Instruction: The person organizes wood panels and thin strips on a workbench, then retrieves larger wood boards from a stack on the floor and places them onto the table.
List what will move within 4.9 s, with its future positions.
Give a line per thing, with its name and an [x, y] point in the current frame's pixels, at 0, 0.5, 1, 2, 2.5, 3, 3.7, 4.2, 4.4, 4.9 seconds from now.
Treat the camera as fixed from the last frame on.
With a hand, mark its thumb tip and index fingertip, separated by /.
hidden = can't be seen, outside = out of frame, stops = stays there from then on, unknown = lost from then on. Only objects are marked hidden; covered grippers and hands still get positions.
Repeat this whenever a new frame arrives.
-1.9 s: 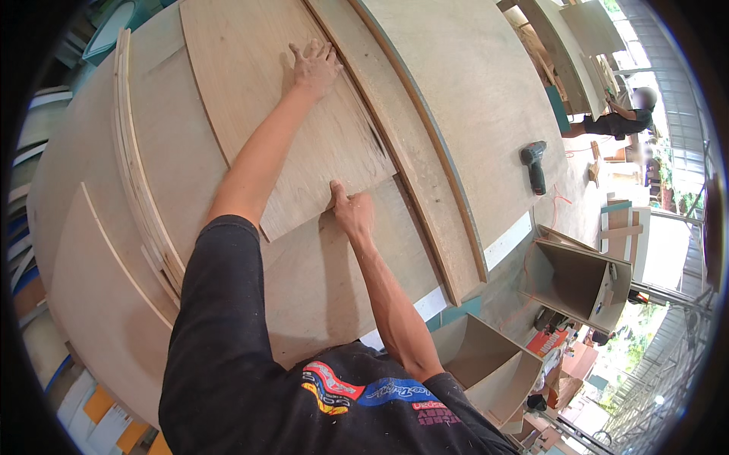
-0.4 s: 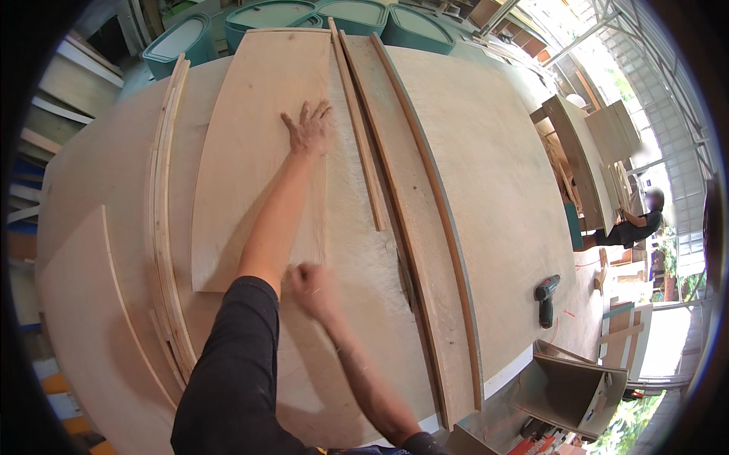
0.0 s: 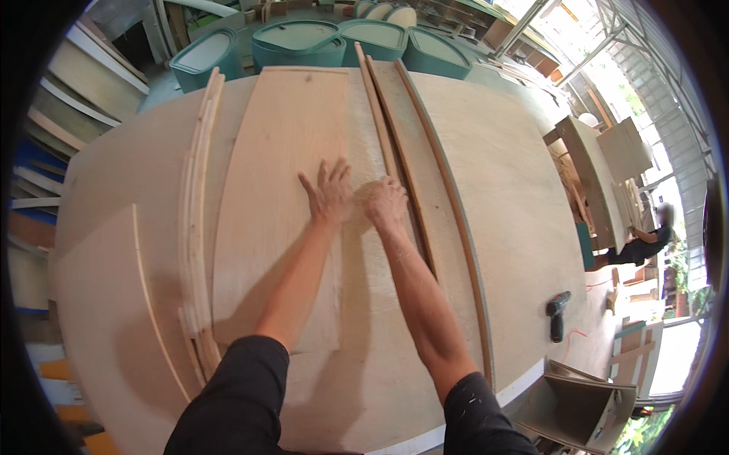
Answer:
rectangular plywood panel: [285, 182] [273, 211] [275, 257] stops
long thin wood strip: [379, 127] [366, 166] [399, 351] [438, 396] [439, 388] [438, 378] [432, 359] [432, 357] [434, 353] [433, 343]
left hand: [346, 186]/[347, 166] [339, 226]/[333, 207] [384, 338]/[370, 320] [435, 368]/[427, 363] [433, 355]/[426, 350] [432, 340]/[423, 337] [435, 332]/[424, 335] [433, 321]/[418, 335] [432, 324]/[417, 336] [447, 400]/[437, 400]
right hand: [377, 194]/[388, 182] [370, 241]/[377, 227] outside/[430, 451] outside outside/[452, 453] outside/[453, 446] [443, 416]/[455, 402] [441, 387]/[445, 372] [443, 381]/[444, 366] [438, 358]/[439, 341]

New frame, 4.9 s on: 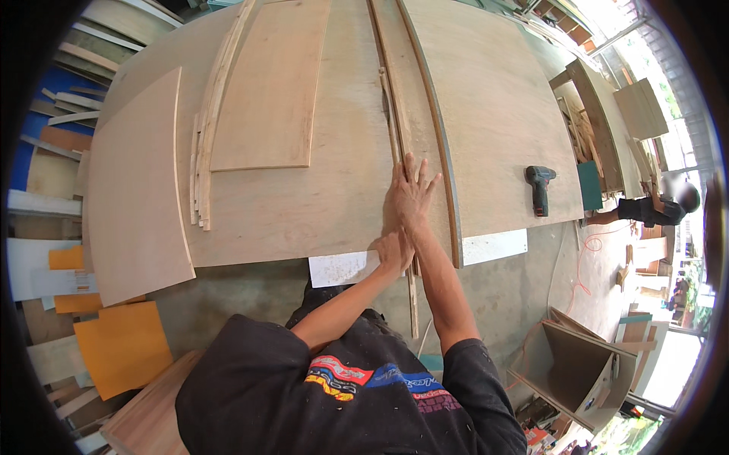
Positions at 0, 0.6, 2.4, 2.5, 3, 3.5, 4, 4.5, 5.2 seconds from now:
long thin wood strip: [400, 171] [398, 154] [393, 141] [396, 141] [397, 118] [392, 93] [391, 90] stops
left hand: [413, 239]/[403, 241] [413, 209]/[401, 206] [397, 151]/[381, 161] [399, 150]/[382, 160] [394, 211]/[390, 212] [411, 192]/[402, 197] [401, 179]/[397, 180] [399, 164]/[392, 171] [371, 195]/[362, 209]
right hand: [402, 183]/[403, 163] [394, 162]/[399, 144] [402, 209]/[404, 188] [403, 208]/[405, 187] [402, 181]/[404, 161] [401, 166]/[401, 151] [413, 210]/[410, 190] [407, 196]/[408, 173] [404, 167]/[401, 150]

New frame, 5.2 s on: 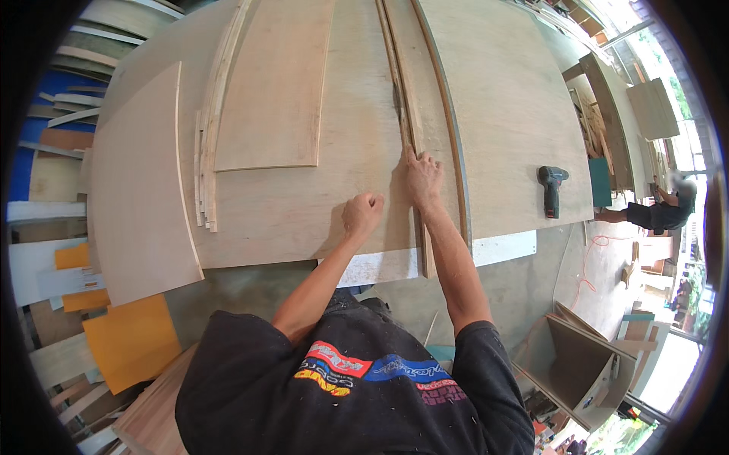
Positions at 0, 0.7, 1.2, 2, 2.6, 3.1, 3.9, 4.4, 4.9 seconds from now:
long thin wood strip: [399, 80] [392, 53] [397, 66] [398, 68] [393, 61] [396, 57] [390, 33] [388, 18] [333, 27]
left hand: [382, 195]/[372, 208] [362, 54]/[359, 57] [390, 57]/[385, 62] [398, 53]/[388, 52] [395, 47]/[386, 45] [395, 44]/[387, 43] [386, 22]/[384, 25] [395, 25]/[383, 27] [330, 38]/[321, 37]
right hand: [416, 165]/[413, 147] [415, 160]/[413, 153] [414, 158]/[422, 164] [414, 146]/[423, 160] [413, 137]/[423, 150] [413, 132]/[422, 148] [407, 183]/[431, 188] stops

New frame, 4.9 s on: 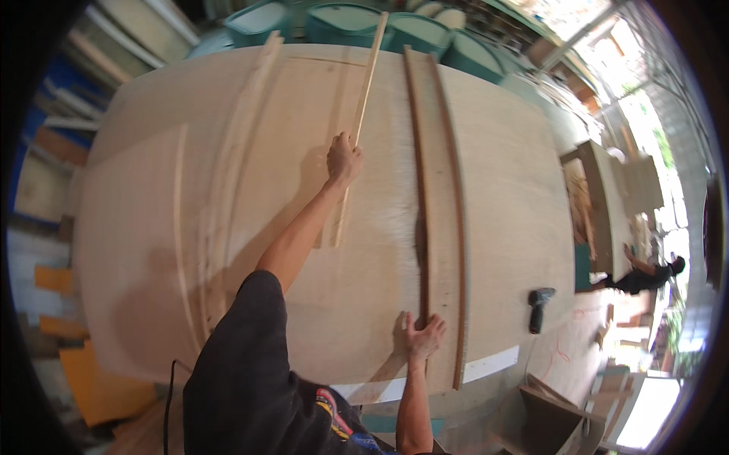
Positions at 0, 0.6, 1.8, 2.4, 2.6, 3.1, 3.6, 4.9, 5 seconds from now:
rectangular plywood panel: [298, 154] [298, 154] [298, 154] [298, 154] [298, 154] [300, 161] [297, 161] [332, 232] [329, 244]
long thin wood strip: [357, 131] [196, 219] [189, 205] stops
short pale wood strips: hidden [207, 223] [210, 204] [202, 208] stops
left hand: [352, 146]/[342, 141] [199, 234]/[190, 226] [207, 215]/[201, 215] [200, 233]/[199, 233] [236, 255]/[229, 247] [267, 274]/[243, 257] [268, 278]/[237, 251] [292, 339]/[289, 352] [301, 354]/[297, 364]
right hand: [410, 314]/[434, 316] [423, 316]/[442, 310] [434, 336]/[440, 333] [413, 341]/[425, 335] [349, 331]/[362, 315] [323, 288]/[336, 291] [329, 290]/[339, 285] [393, 349]/[390, 342] [382, 363]/[379, 353]

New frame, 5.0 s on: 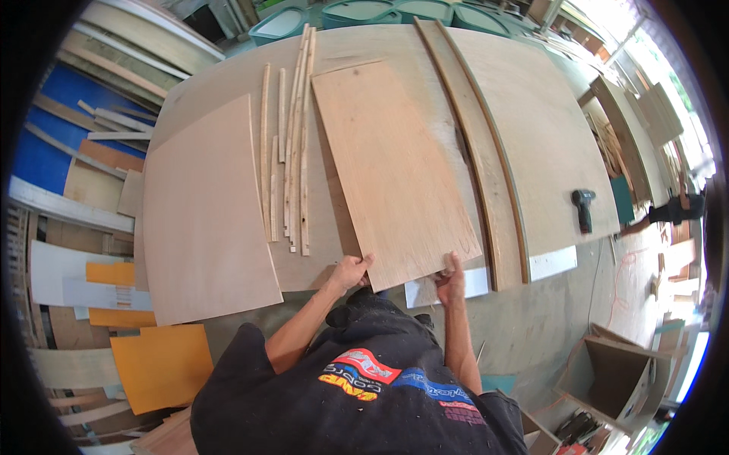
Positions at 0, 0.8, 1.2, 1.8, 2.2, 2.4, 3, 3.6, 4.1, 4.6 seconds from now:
rectangular plywood panel: [387, 165] [438, 326] [444, 341] [449, 312] [444, 280] [441, 266] [436, 230] [427, 196] [433, 204] [429, 181]
left hand: [372, 255]/[368, 274] [369, 244]/[357, 250] [398, 279]/[377, 279] [402, 256]/[378, 258] [396, 217]/[374, 216] [398, 207]/[376, 208] [393, 164]/[373, 165] [387, 135]/[370, 139] [407, 217]/[376, 204] [400, 181]/[371, 172]
right hand: [449, 255]/[445, 252] [468, 427]/[460, 419] [456, 444]/[452, 439] [454, 427]/[447, 423] [456, 403]/[448, 400] [458, 396]/[449, 393] [457, 363]/[448, 361] [459, 330]/[448, 334] [454, 335]/[446, 349] [450, 301]/[444, 318]

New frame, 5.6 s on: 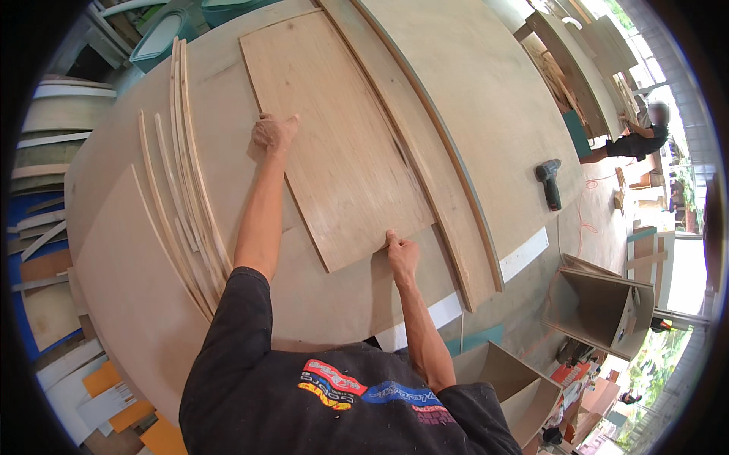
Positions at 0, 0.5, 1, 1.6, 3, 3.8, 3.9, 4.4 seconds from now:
rectangular plywood panel: [330, 131] [327, 107] [319, 108] [297, 62] [261, 91] stops
long thin wood strip: hidden hidden hidden [344, 53] [188, 176] [191, 211] [193, 210] [184, 219]
short pale wood strips: [183, 216] [183, 216] [183, 216] [183, 216] [183, 216] [191, 216] [191, 209] [219, 246]
left hand: [297, 119]/[265, 122] [324, 91]/[318, 77] [363, 84]/[357, 67] [342, 47]/[332, 37] [232, 202]/[222, 205] [200, 224]/[188, 228] [198, 221]/[190, 227] [207, 243]/[209, 244]
right hand: [390, 231]/[394, 255] [374, 203]/[378, 229] [366, 182]/[371, 208] [335, 175]/[342, 195] [295, 239]/[300, 245] [252, 284]/[252, 257] [255, 284]/[252, 258] [299, 273]/[286, 268]

